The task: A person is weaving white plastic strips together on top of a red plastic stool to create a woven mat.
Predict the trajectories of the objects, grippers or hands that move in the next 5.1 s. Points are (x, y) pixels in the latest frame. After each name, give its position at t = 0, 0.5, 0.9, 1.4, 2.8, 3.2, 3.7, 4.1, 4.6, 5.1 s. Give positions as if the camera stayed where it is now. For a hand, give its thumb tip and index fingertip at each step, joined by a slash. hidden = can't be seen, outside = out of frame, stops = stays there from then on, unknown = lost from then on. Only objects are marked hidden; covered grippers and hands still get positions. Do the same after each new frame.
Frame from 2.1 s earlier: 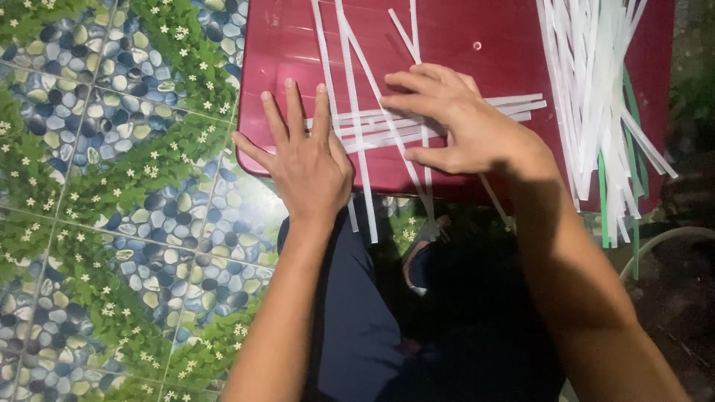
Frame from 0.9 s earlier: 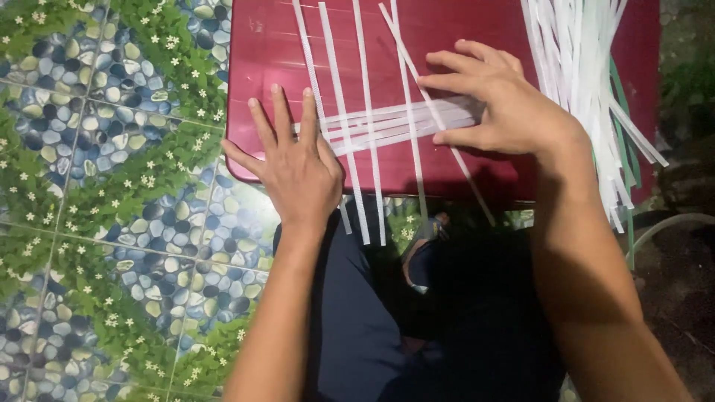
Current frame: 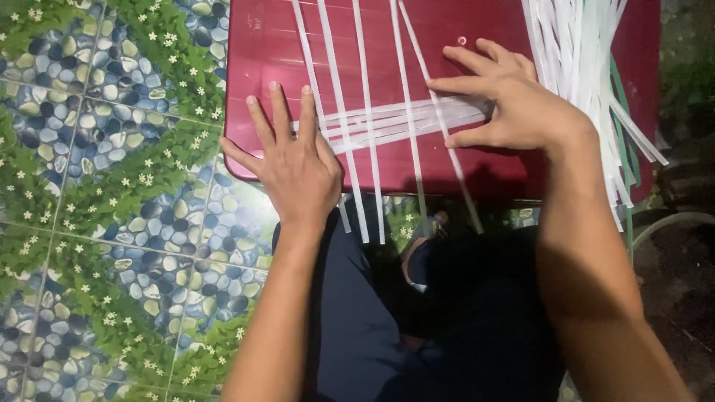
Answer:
white plastic strip: (409, 114) (409, 114) (395, 116) (385, 115) stops
white plastic strip: (439, 112) (433, 115) (434, 117) (434, 117) (431, 113) (410, 127) (402, 128) stops
left hand: (314, 134)/(307, 87) (315, 133)/(308, 89) (313, 131)/(308, 89) (313, 134)/(308, 89) (372, 104)/(364, 56) (364, 104)/(364, 59) stops
right hand: (453, 150)/(429, 86) (435, 161)/(412, 87) (406, 161)/(394, 89) (392, 163)/(382, 87) (443, 149)/(425, 77) (419, 155)/(407, 89) (400, 164)/(390, 93) (374, 172)/(381, 80) (377, 174)/(376, 78) (398, 161)/(401, 68)

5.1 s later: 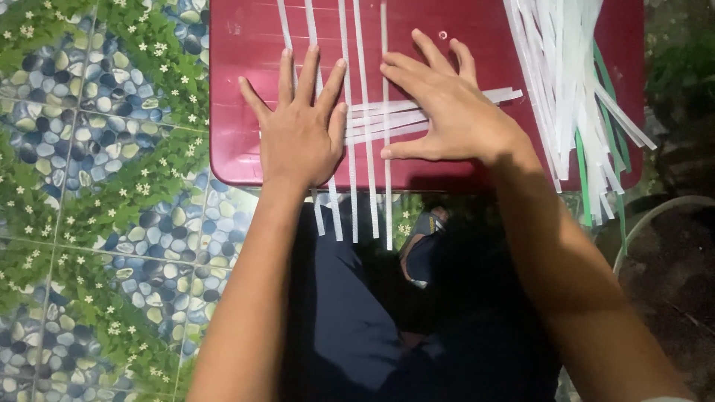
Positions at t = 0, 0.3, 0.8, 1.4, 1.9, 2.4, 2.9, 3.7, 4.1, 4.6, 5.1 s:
left hand: (344, 103)/(343, 59) (344, 102)/(344, 59) (345, 103)/(344, 59) (345, 103)/(344, 59) (244, 50)/outside (220, 281)/(194, 252) (331, 309)/(273, 288) (327, 315)/(258, 297) (302, 294)/(223, 290) (283, 274)/(200, 274) (279, 254)/(205, 256)
right hand: (381, 158)/(380, 65) (386, 159)/(383, 69) (386, 159)/(383, 69) (411, 138)/(415, 25) (504, 200)/(543, 111) (545, 287)/(555, 266) (571, 292)/(612, 278) (561, 325)/(628, 304) (570, 321)/(627, 299) (626, 342)/(652, 320) (593, 193)/(606, 183)

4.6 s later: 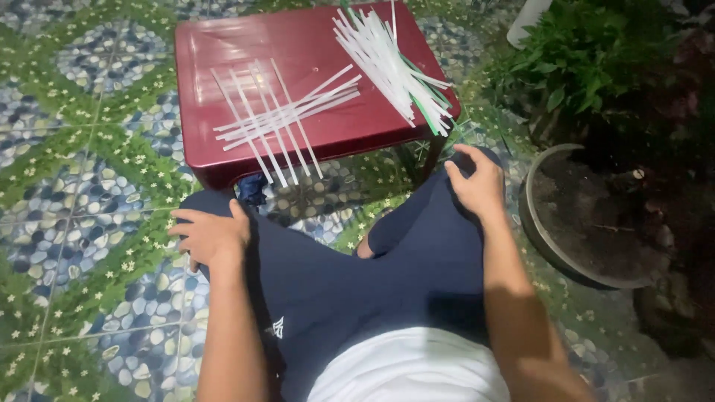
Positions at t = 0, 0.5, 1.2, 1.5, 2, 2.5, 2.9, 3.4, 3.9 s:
woven white strip mat: (274, 118) (274, 118) (274, 118) (274, 118) (275, 126) (285, 116) stops
white plastic strip: (273, 124) (273, 124) (273, 124) (273, 124) (272, 128) (280, 116) (286, 114) (281, 106) (281, 106)
white plastic strip: (283, 118) (283, 118) (283, 118) (283, 118) (283, 123) (290, 112) (295, 108) (290, 100) (290, 100)
white plastic strip: (296, 117) (296, 117) (296, 117) (296, 117) (298, 126) (307, 116) (314, 114) stops
left hand: (235, 205)/(175, 215) (229, 188)/(177, 200) (225, 184)/(191, 187) (228, 161)/(191, 146) (249, 110)/(230, 89) (281, 104)/(284, 84) (288, 102)/(293, 86) stops
right hand: (451, 165)/(457, 147) (409, 106)/(412, 98) (408, 104)/(409, 105) (359, 90)/(355, 77) (289, 124)/(275, 109) (295, 117)/(285, 112) (304, 120)/(295, 116) (299, 109)/(294, 108) (302, 114)/(296, 112)

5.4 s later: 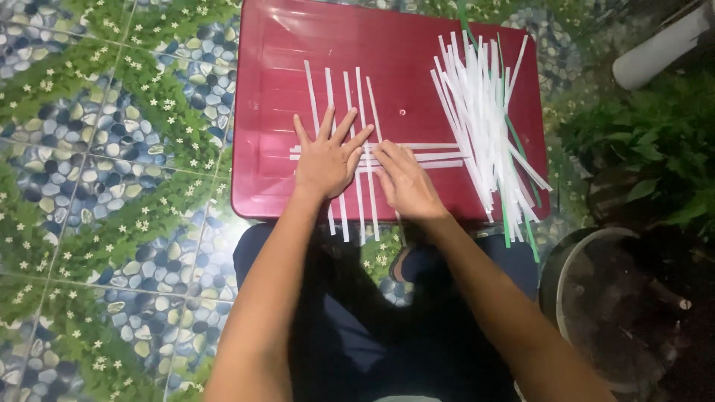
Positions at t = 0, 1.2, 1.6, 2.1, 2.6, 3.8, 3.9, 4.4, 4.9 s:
right hand: (376, 170)/(373, 153) (380, 188)/(380, 144) (401, 187)/(381, 146) (391, 181)/(377, 147) (377, 174)/(375, 151) (387, 191)/(377, 141) (383, 191)/(375, 140) (381, 184)/(384, 129) (384, 190)/(397, 148)

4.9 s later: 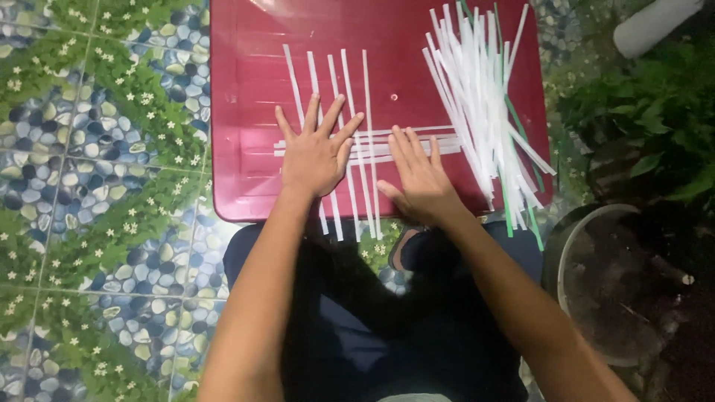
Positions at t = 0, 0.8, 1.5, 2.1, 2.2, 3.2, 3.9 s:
woven white strip mat: (357, 147) (344, 156) (332, 152) (338, 150) stops
left hand: (349, 140)/(363, 116) (304, 145)/(295, 97) (314, 177)/(306, 144) stops
right hand: (376, 185)/(389, 139) (381, 190)/(392, 137) (352, 200)/(332, 146) (345, 202)/(332, 144) (350, 197)/(339, 134) (366, 196)/(361, 135) (366, 197)/(360, 133)

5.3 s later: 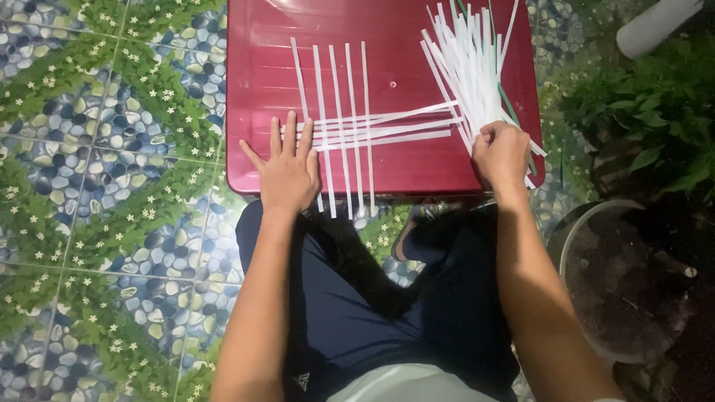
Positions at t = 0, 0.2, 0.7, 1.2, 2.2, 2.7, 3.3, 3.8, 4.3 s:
white plastic strip: (467, 92) (460, 89) (490, 158) (533, 181) (469, 170) (456, 165) (428, 164) (409, 163) (411, 165)
left hand: (313, 152)/(312, 120) (313, 152)/(312, 121) (310, 147)/(297, 110) (403, 147)/(407, 110) (385, 157)/(387, 131) (386, 157)/(386, 131) (385, 157)/(386, 131) (385, 155)/(386, 131) (375, 149)/(375, 139)
right hand: (484, 137)/(483, 137) (496, 140)/(496, 139) (542, 204)/(546, 196) (540, 179)/(517, 178) (459, 160)/(455, 158) (449, 159)/(444, 155) (421, 159)/(418, 158) (410, 162)/(401, 160) (410, 160)/(403, 161)

